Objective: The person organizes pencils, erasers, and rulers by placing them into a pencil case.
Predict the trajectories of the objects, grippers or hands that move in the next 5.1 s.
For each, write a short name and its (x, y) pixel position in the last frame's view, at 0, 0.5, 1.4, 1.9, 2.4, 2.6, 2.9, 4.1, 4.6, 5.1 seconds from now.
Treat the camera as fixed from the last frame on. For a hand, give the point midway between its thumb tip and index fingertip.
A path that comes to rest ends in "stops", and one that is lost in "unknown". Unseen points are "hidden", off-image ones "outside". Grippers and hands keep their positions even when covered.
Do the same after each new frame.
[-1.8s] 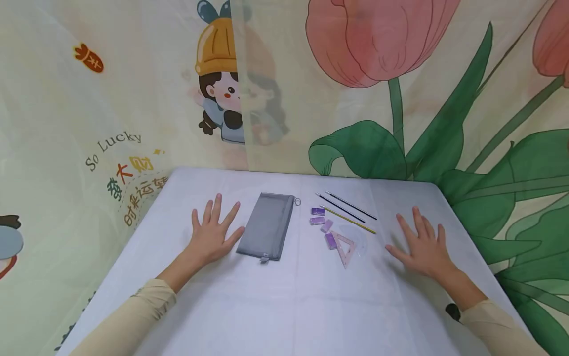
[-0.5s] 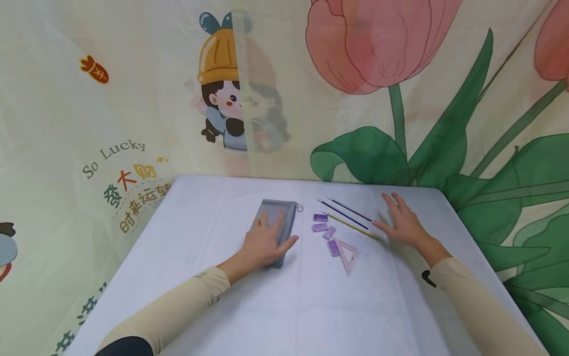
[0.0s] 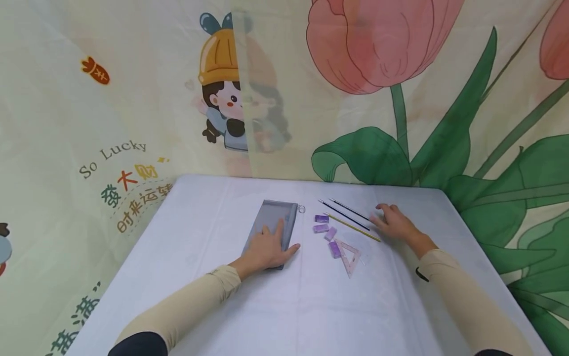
black pencil: (353, 212) (353, 212) (356, 209) (367, 208) (373, 200) (375, 201) (365, 204) (308, 226) (290, 226) (274, 228)
left hand: (288, 233) (281, 234) (278, 226) (276, 224) (275, 223) (274, 222) stops
right hand: (373, 214) (372, 219) (374, 228) (378, 229) (380, 225) (378, 226) (368, 228) (314, 254) (295, 248) (275, 242)

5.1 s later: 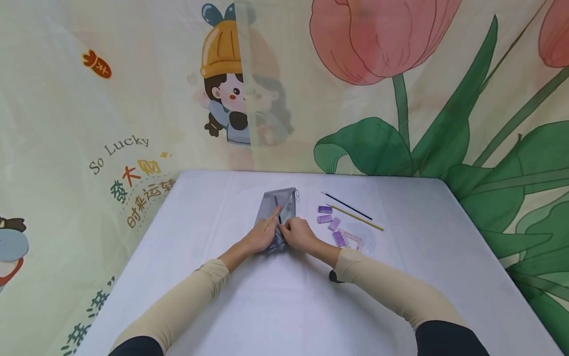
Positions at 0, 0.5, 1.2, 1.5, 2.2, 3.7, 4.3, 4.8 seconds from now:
right hand: (280, 233) (275, 236) (280, 230) (285, 231) (291, 241) (352, 224) (364, 222) (372, 224)

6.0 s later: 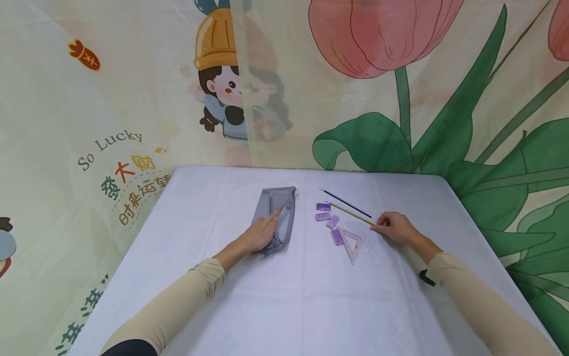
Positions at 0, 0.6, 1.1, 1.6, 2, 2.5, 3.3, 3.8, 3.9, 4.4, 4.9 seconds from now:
yellow pencil: hidden (352, 214) (353, 215) (358, 205) (347, 199) (333, 205) (303, 222) (292, 219) (290, 217) (275, 220) (273, 217)

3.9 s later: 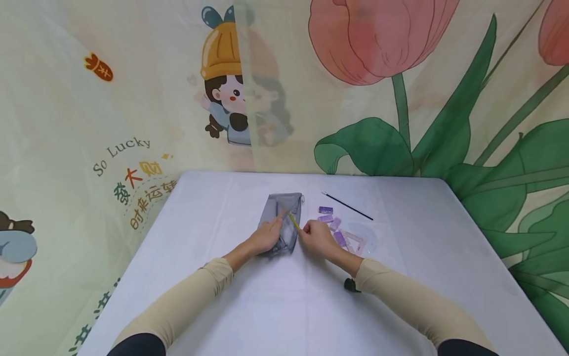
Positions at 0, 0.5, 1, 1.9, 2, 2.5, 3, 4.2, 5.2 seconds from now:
yellow pencil: (293, 219) (279, 221) (277, 219) stops
right hand: (298, 236) (283, 239) (285, 237) (316, 235) (321, 233) (341, 227) (359, 218) (364, 213) (365, 219)

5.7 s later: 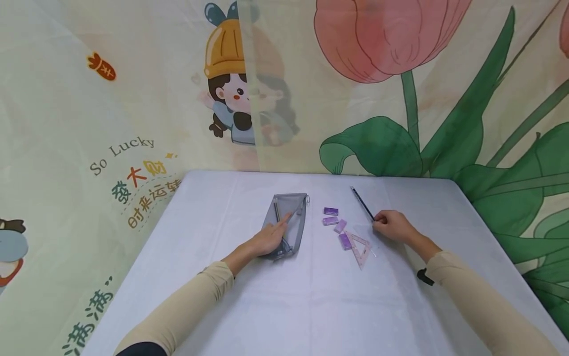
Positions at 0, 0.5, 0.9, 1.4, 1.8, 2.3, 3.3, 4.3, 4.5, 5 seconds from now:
dark blue pencil: (363, 204) (354, 205) (333, 215) (315, 223) (303, 225) (286, 222) stops
right hand: (374, 224) (362, 227) (341, 238) (322, 247) (309, 247) (290, 238) (312, 231) (364, 225) (370, 223) (375, 214)

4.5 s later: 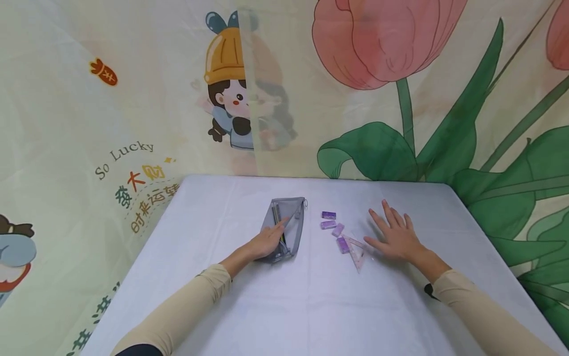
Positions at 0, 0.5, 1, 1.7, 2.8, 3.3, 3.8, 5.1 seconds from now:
dark purple eraser: (329, 215) (329, 215) (329, 215) (328, 215) (331, 212) (306, 227) (293, 238) (287, 240)
right hand: (367, 226) (372, 218) (353, 213) (332, 215) (332, 215) (306, 231) (293, 242) (288, 243)

